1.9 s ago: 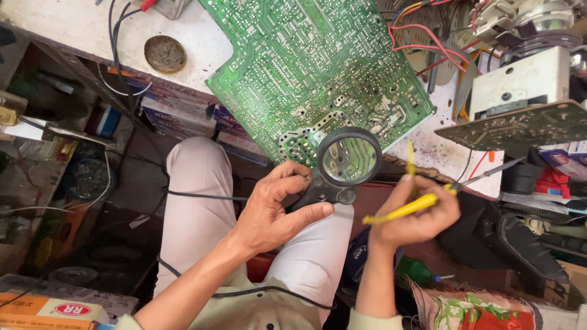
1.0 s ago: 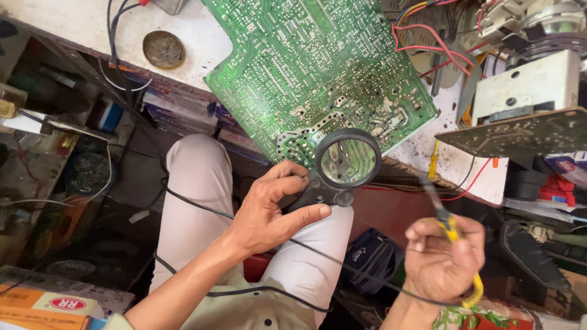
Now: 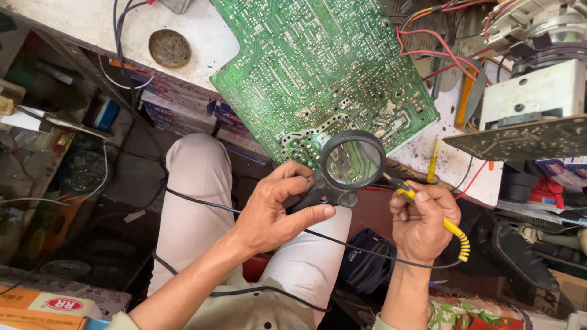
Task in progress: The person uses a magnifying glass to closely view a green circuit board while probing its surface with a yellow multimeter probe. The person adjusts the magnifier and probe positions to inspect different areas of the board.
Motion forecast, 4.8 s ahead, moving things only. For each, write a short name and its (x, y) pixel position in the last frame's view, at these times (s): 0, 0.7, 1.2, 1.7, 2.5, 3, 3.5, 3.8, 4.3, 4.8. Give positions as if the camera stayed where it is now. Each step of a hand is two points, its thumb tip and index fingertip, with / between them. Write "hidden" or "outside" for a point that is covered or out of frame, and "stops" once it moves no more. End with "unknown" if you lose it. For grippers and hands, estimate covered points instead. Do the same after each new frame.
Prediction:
yellow probe with black cord: (419, 200) (422, 197) (422, 195) (423, 194) (421, 197) (404, 216) (396, 221) (393, 221) stops
right hand: (425, 195)/(415, 188) (426, 194)/(419, 186) (427, 191)/(418, 183) (427, 192)/(419, 183) (427, 194)/(419, 185) (404, 210)/(408, 199) (394, 211)/(398, 199) stops

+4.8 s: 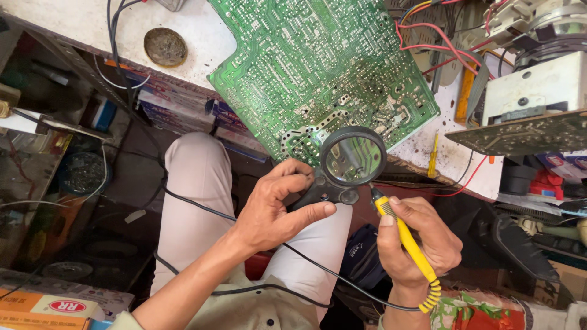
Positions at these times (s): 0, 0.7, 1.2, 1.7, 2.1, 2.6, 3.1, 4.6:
yellow probe with black cord: (392, 216) (404, 212) (393, 205) (392, 205) (389, 208) (387, 208) (387, 208) (393, 210)
right hand: (393, 209)/(397, 196) (414, 216)/(409, 200) (397, 205)/(393, 194) (397, 205)/(392, 195) (393, 206)/(388, 196) (393, 206)/(388, 198) (393, 206)/(388, 197) (401, 209)/(396, 201)

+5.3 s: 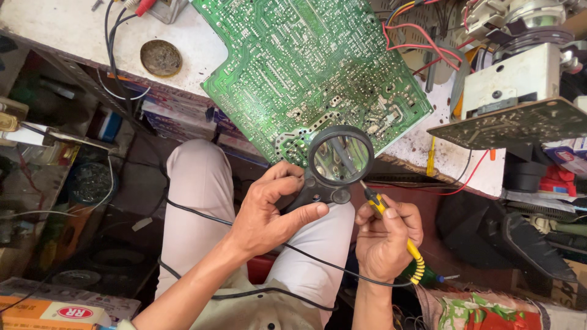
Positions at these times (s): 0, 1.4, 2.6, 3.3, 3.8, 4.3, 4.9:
black magnifying glass: (333, 168) (346, 163) (345, 162) (345, 162) (349, 161) stops
yellow probe with black cord: (385, 215) (392, 207) (397, 204) (400, 201) (405, 204) (402, 201) (406, 204)
left hand: (324, 212)/(311, 197) (334, 209)/(316, 195) (335, 207)/(317, 193) (334, 207)/(318, 193) (336, 207)/(318, 195) stops
right hand: (392, 211)/(386, 204) (394, 206)/(394, 195) (400, 203)/(397, 194) (404, 201)/(399, 193) (413, 202)/(407, 194) (406, 198)/(401, 190) (411, 203)/(407, 194)

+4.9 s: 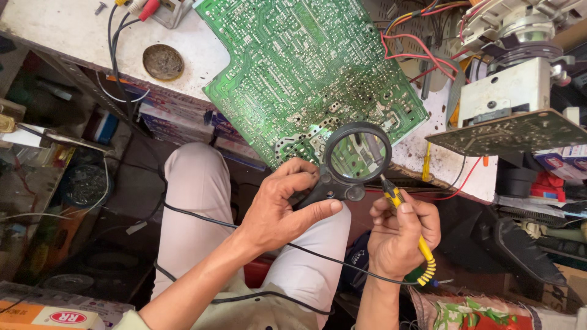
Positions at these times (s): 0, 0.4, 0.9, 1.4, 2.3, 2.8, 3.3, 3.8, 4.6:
right hand: (407, 207)/(403, 198) (403, 202)/(399, 195) (408, 199)/(403, 194) (413, 203)/(408, 197) (406, 206)/(408, 198) (403, 202)/(407, 192) (393, 202)/(401, 190) stops

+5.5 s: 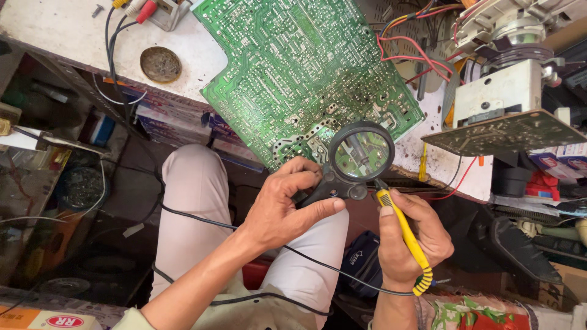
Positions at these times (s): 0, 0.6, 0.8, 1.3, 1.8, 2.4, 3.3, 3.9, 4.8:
yellow probe with black cord: (393, 209) (400, 207) (398, 207) (398, 207) (405, 209) (407, 213) (403, 223) (398, 217) (405, 223)
right hand: (391, 205)/(398, 193) (398, 202)/(403, 192) (397, 202)/(401, 192) (397, 203)/(402, 192) (404, 204)/(409, 194) (407, 209)/(411, 200) (404, 219)/(407, 211) (403, 214)/(400, 206) (411, 222)/(407, 212)

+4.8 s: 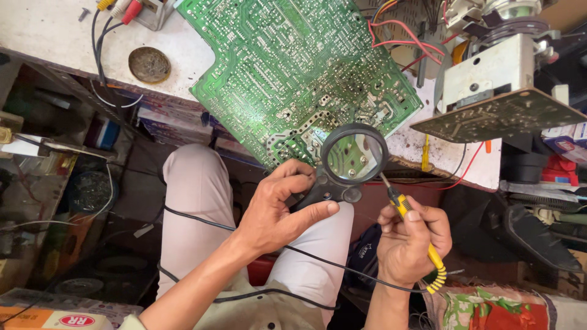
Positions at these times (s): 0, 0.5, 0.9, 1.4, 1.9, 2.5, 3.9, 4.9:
black magnifying glass: (346, 165) (343, 173) (341, 171) (342, 173) (342, 173) (339, 177) (338, 179) (333, 187)
yellow probe with black cord: (408, 215) (403, 218) (399, 215) (398, 215) (399, 216) (398, 222) (392, 224) (399, 235)
left hand: (334, 211)/(316, 197) (330, 218)/(313, 205) (329, 215)/(310, 202) (330, 217)/(312, 203) (330, 217)/(310, 205) (328, 221)/(312, 207) (327, 223)/(310, 209) (324, 231)/(309, 217)
right hand: (415, 213)/(411, 204) (408, 217)/(404, 208) (403, 214)/(400, 205) (401, 214)/(398, 205) (402, 214)/(399, 205) (401, 222)/(399, 211) (392, 221)/(393, 211) (403, 233)/(403, 224)

